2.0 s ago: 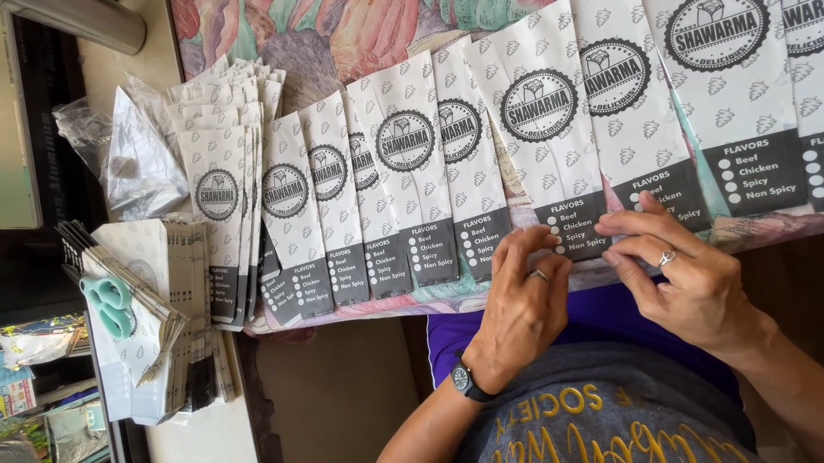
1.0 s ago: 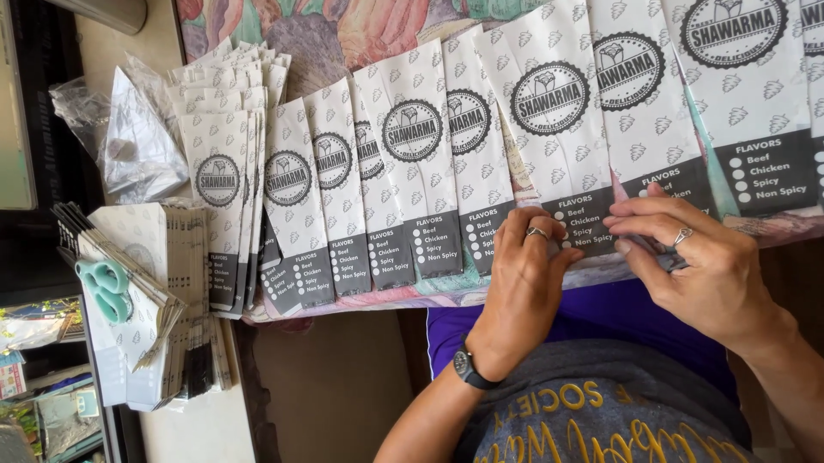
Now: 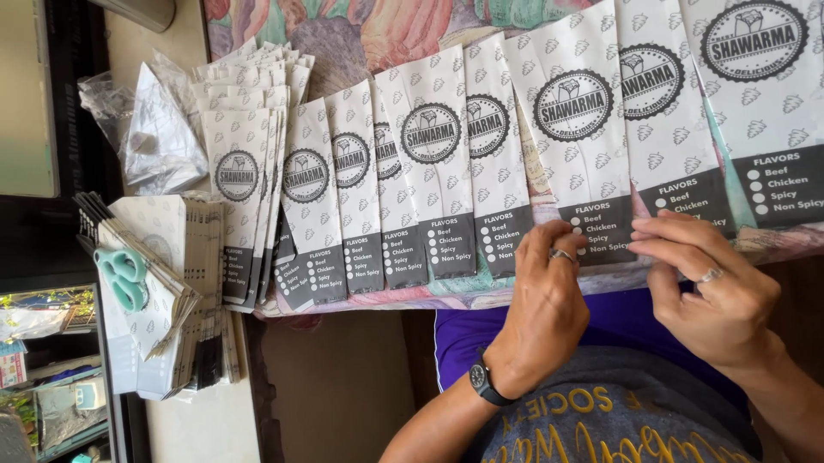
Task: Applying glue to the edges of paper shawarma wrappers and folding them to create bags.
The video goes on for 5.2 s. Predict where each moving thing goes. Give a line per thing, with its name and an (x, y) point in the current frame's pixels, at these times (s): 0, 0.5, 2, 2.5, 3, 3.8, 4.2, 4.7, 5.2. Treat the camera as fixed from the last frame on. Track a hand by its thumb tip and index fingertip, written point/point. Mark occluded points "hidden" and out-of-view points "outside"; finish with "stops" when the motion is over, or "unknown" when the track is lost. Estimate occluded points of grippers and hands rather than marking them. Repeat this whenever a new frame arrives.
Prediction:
shawarma paper bag: (578, 132) (629, 119) (622, 122) stops
shawarma paper bag: (493, 154) (530, 141) (550, 147) (549, 148) (543, 146) (535, 145) (534, 149) (550, 155) (550, 155)
shawarma paper bag: (434, 162) (434, 162) (434, 162) (434, 162) (434, 162) (434, 162) (438, 160) (514, 147) (517, 152)
left hand: (559, 267)/(582, 245) (629, 259)/(592, 207) (557, 264)/(558, 265) (560, 265)/(545, 257) (589, 252)/(551, 238) (578, 253)/(551, 226) (490, 254)/(498, 221) (595, 284)/(563, 224) (531, 282)/(528, 272)
right hand: (663, 236)/(630, 240) (672, 236)/(658, 222) (608, 259)/(607, 258) (589, 257)/(597, 234) (606, 249)/(602, 237) (605, 249)/(597, 233) (604, 248)/(581, 252) (624, 248)/(612, 245) (571, 277)/(567, 265)

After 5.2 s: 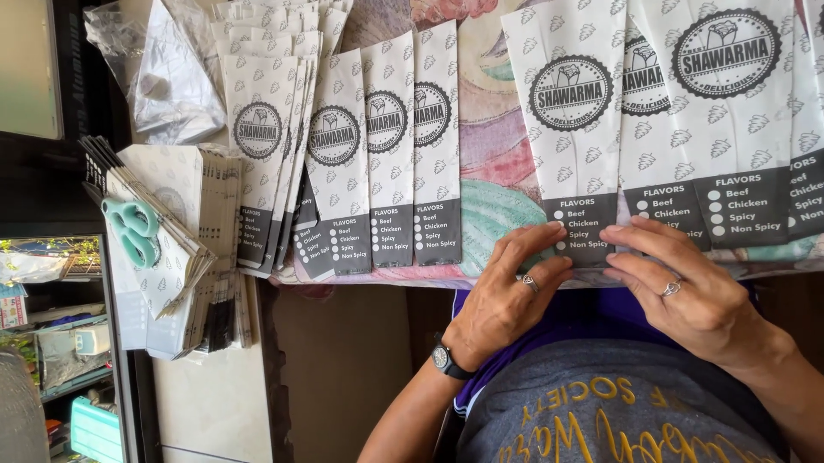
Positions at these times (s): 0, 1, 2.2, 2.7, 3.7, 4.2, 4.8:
shawarma paper bag: (574, 126) (574, 132) (571, 130) (628, 110) stops
shawarma paper bag: (435, 144) (435, 144) (435, 144) (521, 131) (527, 139) stops
left hand: (566, 270)/(567, 259) (567, 257)/(550, 251) (514, 266)/(545, 234) (616, 255)/(580, 193) (529, 266)/(527, 262) (533, 254)/(512, 251) (543, 253)/(519, 232)
right hand: (611, 267)/(610, 255) (590, 255)/(600, 238) (614, 248)/(598, 241) (678, 231)/(644, 221) (575, 261)/(567, 251) (576, 244)/(570, 243) (579, 247)/(568, 235)

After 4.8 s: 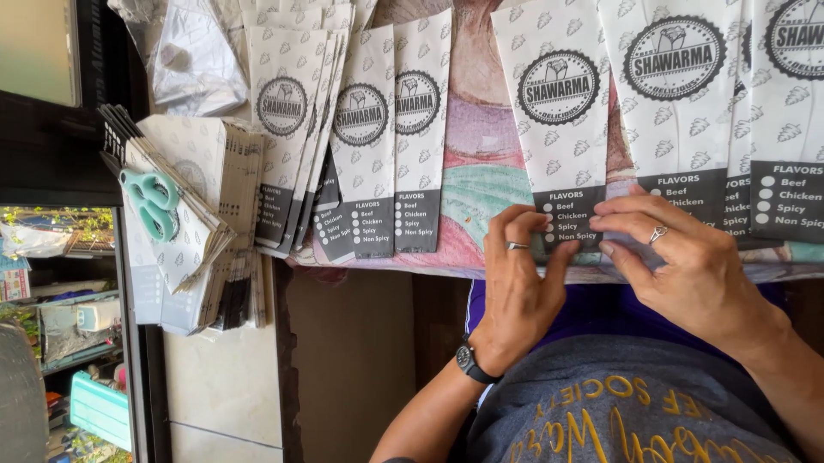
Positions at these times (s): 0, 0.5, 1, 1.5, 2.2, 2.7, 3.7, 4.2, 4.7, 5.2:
shawarma paper bag: (673, 94) (673, 94) (673, 94) (673, 94) (677, 96) (689, 103) stops
shawarma paper bag: (563, 121) (560, 121) (561, 120) (554, 111) (624, 123) stops
shawarma paper bag: (418, 132) (418, 132) (418, 132) (418, 132) (418, 132) (418, 132) (551, 115) (541, 121) (553, 120) (553, 119)
left hand: (566, 242)/(543, 219) (537, 242)/(533, 224) (553, 239)/(528, 213) (524, 250)/(539, 237) (487, 261)/(514, 251) (479, 260)/(508, 238) (602, 269)/(577, 181) (535, 261)/(535, 233) (531, 256)/(533, 247) (538, 244)/(516, 245)
right hand: (604, 237)/(594, 225) (597, 237)/(592, 226) (580, 241)/(589, 222) (626, 250)/(617, 235) (680, 245)/(660, 251) (642, 251)/(633, 244) (633, 261)/(634, 216) (571, 260)/(569, 244) (578, 256)/(575, 248) (577, 241)/(574, 230)

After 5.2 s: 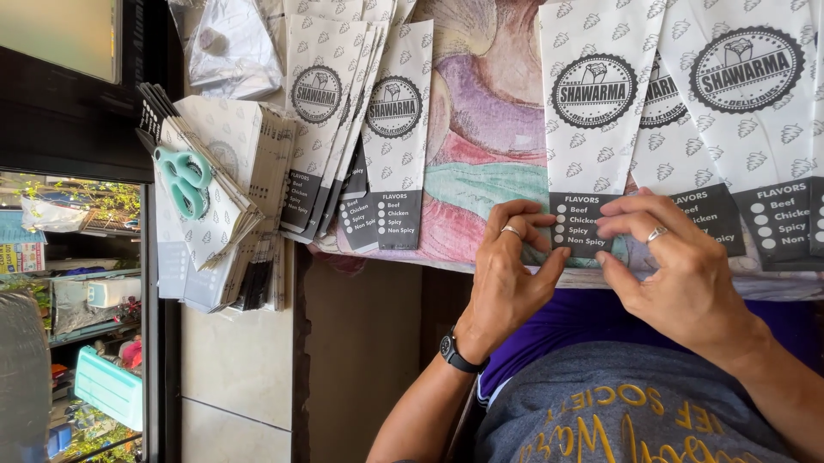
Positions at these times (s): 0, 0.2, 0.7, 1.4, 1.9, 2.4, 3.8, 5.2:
shawarma paper bag: (591, 125) (592, 126) (588, 130) (588, 127) (673, 114) (646, 117) stops
shawarma paper bag: (394, 136) (394, 136) (394, 136) (389, 139) (534, 123) (538, 132) (542, 134) (552, 115)
left hand: (564, 249)/(543, 249) (564, 250)/(545, 236) (566, 246)/(543, 224) (469, 212)/(446, 182) (631, 258)/(587, 178) (525, 266)/(521, 242) (519, 250)/(508, 234) (528, 254)/(510, 225)
right hand: (604, 249)/(603, 237) (583, 247)/(590, 230) (603, 252)/(591, 231) (598, 253)/(581, 229) (686, 247)/(651, 220) (563, 267)/(557, 245) (561, 251)/(560, 236) (622, 257)/(633, 247)

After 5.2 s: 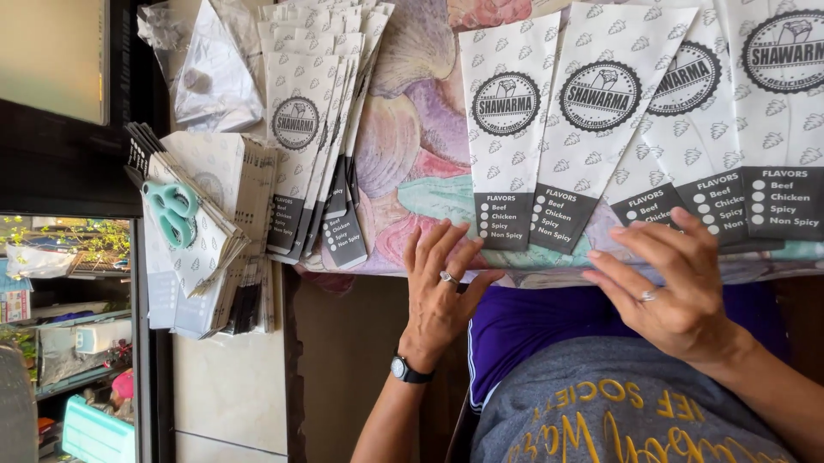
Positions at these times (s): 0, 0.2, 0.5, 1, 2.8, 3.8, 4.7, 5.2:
stack of shawarma paper bags: hidden hidden hidden hidden (737, 127) (665, 121) (670, 121) (675, 136)
left hand: (501, 268)/(479, 241) (488, 267)/(480, 247) (443, 263)/(453, 254) (495, 234)/(454, 182) (710, 190)/(656, 152) (686, 153)/(649, 149) (648, 148)/(617, 128) (655, 161)/(600, 195)
right hand: (586, 264)/(593, 254) (589, 259)/(593, 257) (651, 260)/(652, 257) unknown

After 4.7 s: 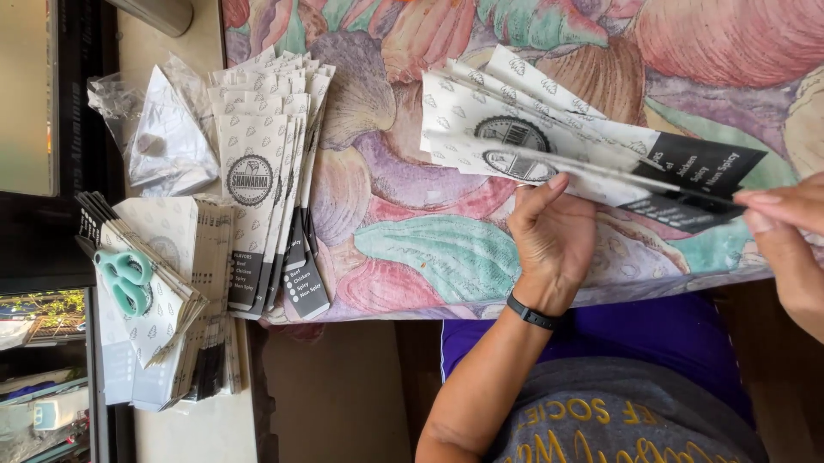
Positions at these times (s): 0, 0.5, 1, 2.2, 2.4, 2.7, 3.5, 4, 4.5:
stack of shawarma paper bags: (586, 152) (591, 165) (599, 175) (633, 179) (640, 180) (639, 179) (634, 196) stops
left hand: (568, 179)/(540, 162) (579, 188)/(538, 221) (569, 192)/(537, 224) (514, 221)/(482, 162) (538, 218)/(475, 146) (550, 216)/(492, 154) (542, 217)/(507, 172) stops
right hand: (758, 203)/(746, 192) (686, 243)/(731, 204) unknown

